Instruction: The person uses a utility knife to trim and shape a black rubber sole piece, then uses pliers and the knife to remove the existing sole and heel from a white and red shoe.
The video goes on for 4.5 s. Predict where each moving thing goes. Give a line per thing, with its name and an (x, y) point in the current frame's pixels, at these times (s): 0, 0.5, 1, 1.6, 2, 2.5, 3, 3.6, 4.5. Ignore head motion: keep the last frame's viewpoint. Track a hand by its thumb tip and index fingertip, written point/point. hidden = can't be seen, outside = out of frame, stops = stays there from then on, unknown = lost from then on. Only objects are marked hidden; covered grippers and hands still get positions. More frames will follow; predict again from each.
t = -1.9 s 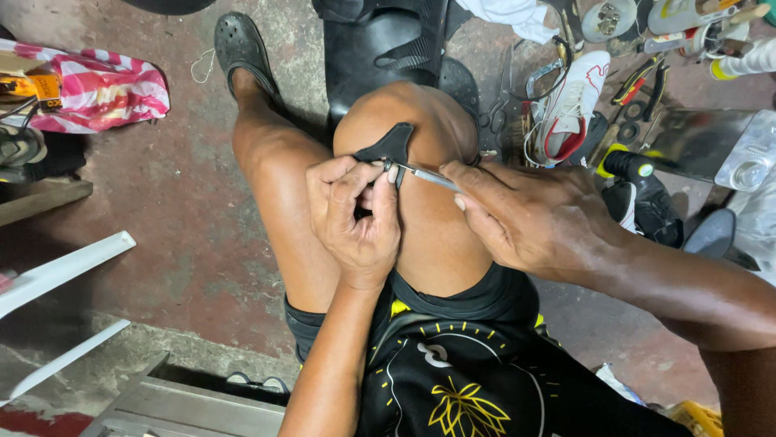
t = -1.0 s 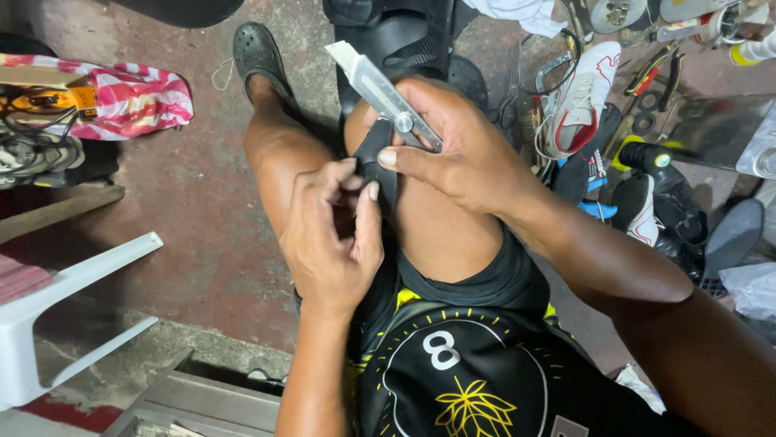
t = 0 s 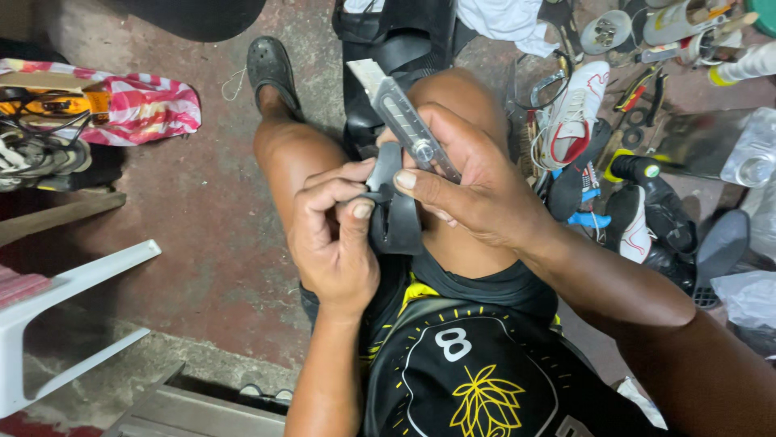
black rubber sole piece: (394, 209) (423, 201) (431, 207) (430, 207) (433, 206) (434, 202) (445, 175) (438, 169) (443, 179)
silver utility knife: (403, 121) (496, 175) (486, 184) (482, 179) (485, 176) (482, 173) (497, 122) (499, 127) (495, 178)
left hand: (362, 197)/(355, 190) (415, 163)/(407, 157) (429, 162)/(421, 156) (431, 158)/(424, 155) (435, 157)/(424, 153) (432, 154)/(423, 153) (421, 169)/(409, 165) (433, 178)/(419, 168) (420, 158)/(411, 149)
right hand: (405, 180)/(392, 148) (552, 181)/(511, 156) (549, 204)/(487, 168) (561, 177)/(500, 155) (556, 175)/(491, 153) (550, 170)/(499, 156) (465, 193)/(480, 166) (454, 187)/(473, 156) (505, 195)/(512, 162)

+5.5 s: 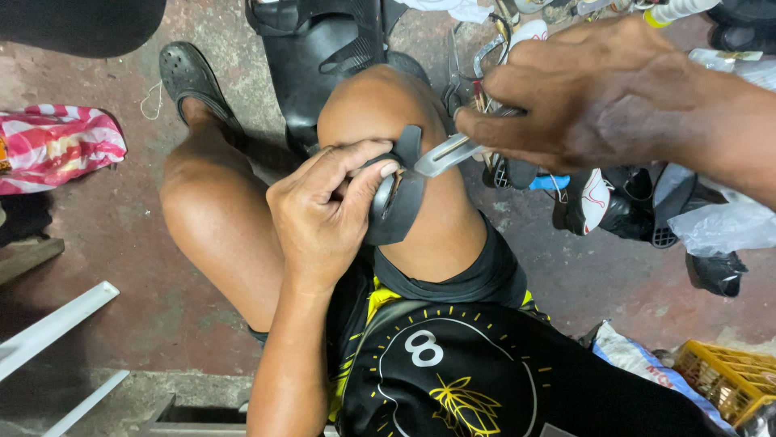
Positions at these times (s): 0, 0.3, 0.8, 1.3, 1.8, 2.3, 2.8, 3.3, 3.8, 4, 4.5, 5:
black rubber sole piece: (399, 194) (401, 195) (403, 197) (403, 185) (382, 163) (377, 162) (380, 159) (382, 157) (374, 159) stops
silver utility knife: (458, 148) (460, 148) (464, 144) (489, 64) (450, 84) (432, 95) (429, 74) (429, 88) (457, 135) (450, 167) (440, 165) (442, 165)
left hand: (388, 160)/(378, 142) (388, 158)/(381, 145) (391, 159)/(381, 149) (383, 161)/(373, 154) (365, 180)/(355, 172) (375, 176)/(363, 167) (378, 168)/(365, 166) (380, 179)/(368, 174) (380, 176)/(370, 177) (386, 174)/(374, 175) (393, 173)/(380, 176) (393, 173)/(377, 179)
right hand: (522, 143)/(471, 114) (504, 139)/(471, 119) (504, 140)/(473, 116) (480, 99)/(492, 101) (409, 150)/(434, 136) (397, 159)/(419, 143) (402, 156)/(419, 136) (397, 153)/(421, 136) (464, 158)/(462, 123) (470, 186)/(471, 161) (469, 181)/(468, 156) (472, 184)/(478, 165)

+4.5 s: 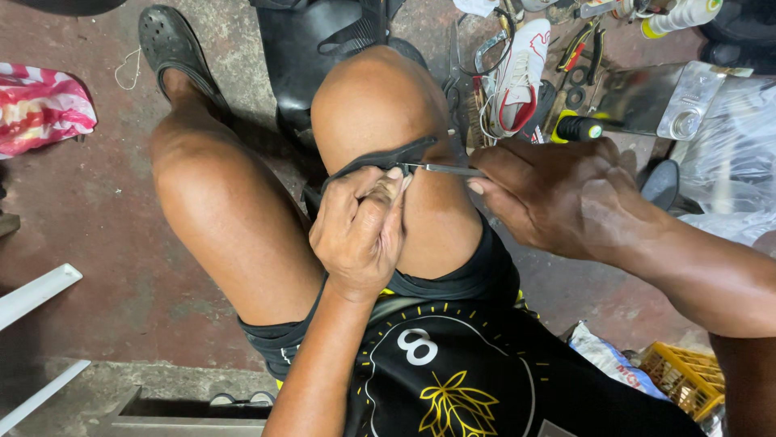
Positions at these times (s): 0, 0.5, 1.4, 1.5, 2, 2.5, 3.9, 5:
black rubber sole piece: (382, 160) (382, 160) (399, 148) (403, 155) (400, 172) (403, 180) (393, 161) (364, 143)
silver utility knife: (453, 170) (455, 170) (437, 85) (441, 82) (442, 92) (462, 153) (455, 57) (413, 38)
left hand: (405, 176)/(393, 180) (405, 177)/(390, 182) (395, 158)/(380, 143) (388, 171)/(372, 164) (373, 134)/(373, 141) (390, 131)/(381, 139) (380, 161)/(368, 126) (343, 108)/(341, 96)
right hand: (482, 188)/(483, 162) (485, 191)/(491, 172) (409, 160)/(424, 120) (416, 162)/(425, 109) (425, 160)/(437, 133) (521, 152)/(490, 127) (400, 147)/(430, 127) (372, 115)/(400, 104)

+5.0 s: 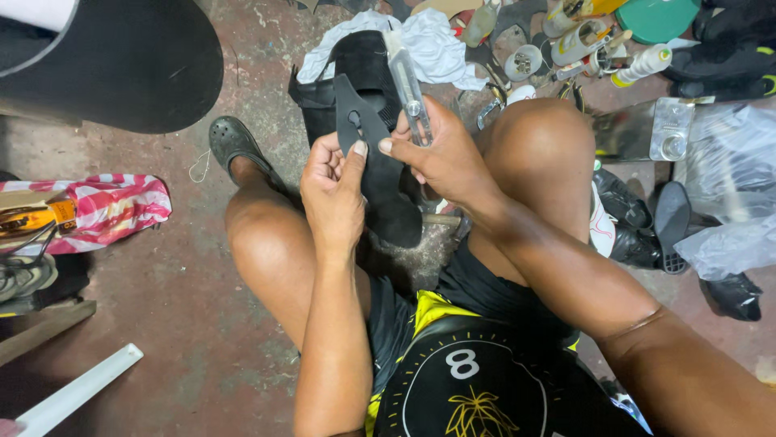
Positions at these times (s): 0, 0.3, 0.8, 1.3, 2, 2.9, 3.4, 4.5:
black rubber sole piece: (378, 170) (370, 150) (384, 171) (369, 146) (367, 152) (368, 141) (377, 150) (398, 126)
silver utility knife: (407, 90) (405, 99) (393, 127) (419, 100) (419, 98) (429, 95) (427, 98) (453, 86)
left hand: (360, 146)/(358, 138) (352, 139)/(353, 136) (367, 143)/(348, 127) (333, 137)/(344, 128) (337, 149)/(349, 125) (353, 148)/(344, 140) (355, 148)/(349, 125) (374, 161)/(379, 147)
right hand: (382, 147)/(403, 137) (384, 151)/(401, 142) (390, 148)/(375, 142) (392, 152)/(407, 139) (392, 153)/(409, 140) (398, 152)/(413, 133) (396, 151)/(415, 135) (439, 111)/(430, 113)

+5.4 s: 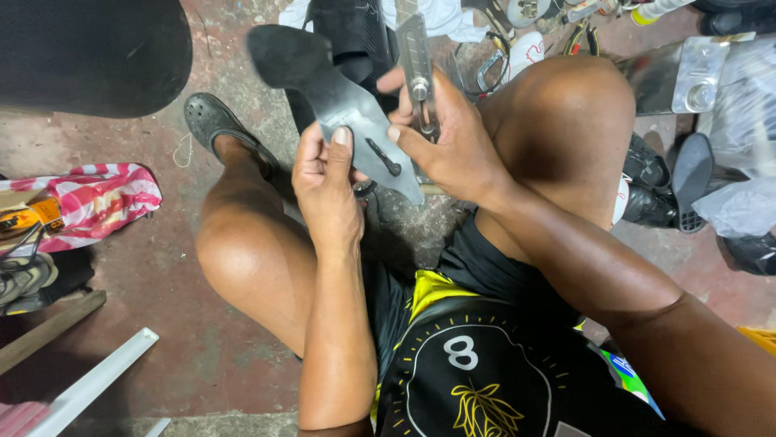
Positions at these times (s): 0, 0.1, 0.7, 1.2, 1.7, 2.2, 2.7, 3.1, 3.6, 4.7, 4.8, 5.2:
black rubber sole piece: (333, 103) (324, 98) (321, 103) (316, 97) (320, 90) (272, 119) (365, 130) (490, 51) (379, 6) outside outside (342, 6)
silver utility knife: (417, 73) (419, 75) (406, 79) (414, 82) (417, 86) (370, 166) hidden outside (529, 76) outside outside (418, 81)
left hand: (341, 130)/(343, 117) (333, 129)/(335, 114) (330, 131)/(324, 112) (323, 134)/(323, 112) (315, 123)/(321, 102) (261, 91)/(254, 60) (279, 79)/(306, 81) (304, 109)/(317, 116) (335, 140)/(333, 150) (279, 129)/(284, 140) (271, 119)/(272, 130) (276, 126)/(261, 127)
right hand: (390, 129)/(387, 87) (389, 138)/(390, 105) (386, 139)/(392, 118) (386, 143)/(392, 120) (382, 145)/(388, 123) (391, 187)/(392, 164) (482, 90)/(468, 83) (650, 122)/(619, 133) (498, 163)/(498, 149) (448, 80)/(445, 77) (444, 81)/(449, 66) (534, 112)/(555, 95)

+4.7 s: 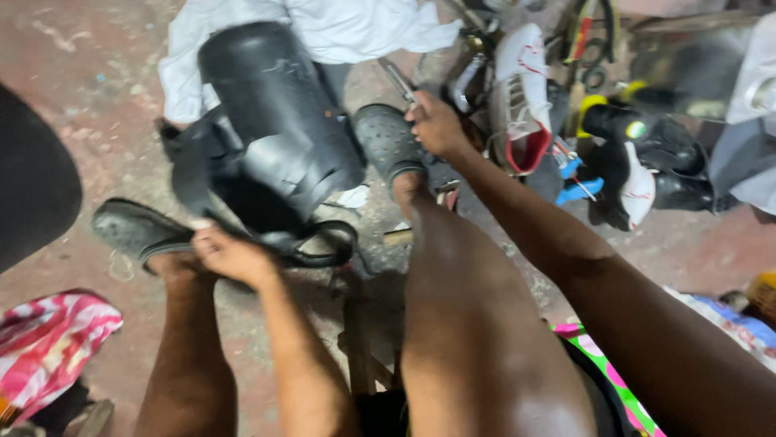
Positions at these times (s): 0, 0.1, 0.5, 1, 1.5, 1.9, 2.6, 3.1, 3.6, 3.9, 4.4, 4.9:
black rubber sole piece: (194, 185) (191, 182) (211, 163) outside stops
silver utility knife: (401, 85) (414, 93) (382, 340) stops
white and red shoe: (626, 186) (626, 186) (626, 186) (612, 183) (624, 186) (770, 168) outside outside outside outside outside outside
left hand: (206, 227)/(218, 233) (190, 220)/(197, 229) (201, 213)/(182, 217) (202, 231)/(194, 235) (94, 220)/(64, 216) outside outside outside outside outside outside outside
right hand: (407, 102)/(401, 92) (403, 113)/(405, 88) (535, 140)/(562, 114) (603, 193)/(647, 168) (640, 182)/(659, 180) outside outside outside outside outside outside outside

